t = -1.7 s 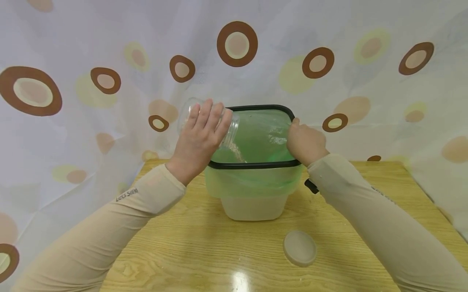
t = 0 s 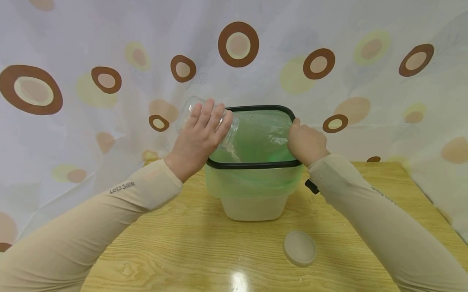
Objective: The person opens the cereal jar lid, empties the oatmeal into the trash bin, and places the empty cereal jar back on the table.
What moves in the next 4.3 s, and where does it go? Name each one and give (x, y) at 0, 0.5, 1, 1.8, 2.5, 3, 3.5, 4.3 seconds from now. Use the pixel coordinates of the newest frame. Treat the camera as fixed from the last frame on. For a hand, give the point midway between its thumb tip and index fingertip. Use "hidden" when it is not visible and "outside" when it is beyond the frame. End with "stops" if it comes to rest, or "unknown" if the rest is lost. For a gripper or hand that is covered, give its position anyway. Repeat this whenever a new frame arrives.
clear plastic cereal jar: (209, 122) (212, 121) (213, 122) (214, 122) (214, 121) (217, 123) stops
left hand: (226, 120) (230, 118) (231, 120) (231, 120) (231, 120) (234, 122) (237, 122) (236, 126)

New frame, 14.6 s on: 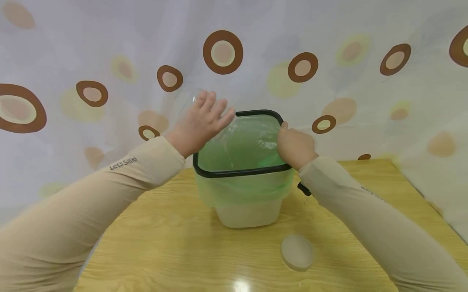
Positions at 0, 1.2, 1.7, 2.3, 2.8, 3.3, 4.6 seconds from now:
clear plastic cereal jar: (208, 116) (211, 130) (210, 125) (209, 120) (208, 115) (206, 111) (204, 119)

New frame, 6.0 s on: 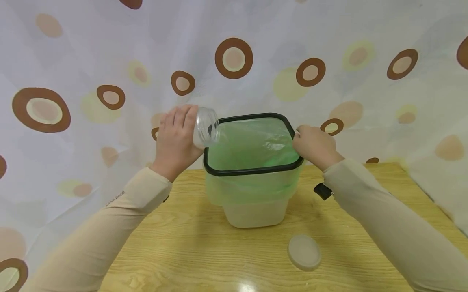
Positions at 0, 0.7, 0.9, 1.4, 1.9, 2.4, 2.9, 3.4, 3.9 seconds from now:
clear plastic cereal jar: (194, 127) (182, 144) (181, 147) (178, 161) (177, 171) (179, 183) (184, 192) (188, 199) (193, 206)
left hand: (206, 126) (196, 141) (193, 143) (188, 157) (186, 168) (189, 177) (193, 186) (196, 193) (200, 200)
right hand: (298, 136) (304, 137) (306, 137) (309, 140) (311, 143) (312, 145) (315, 148) (315, 152) (316, 155)

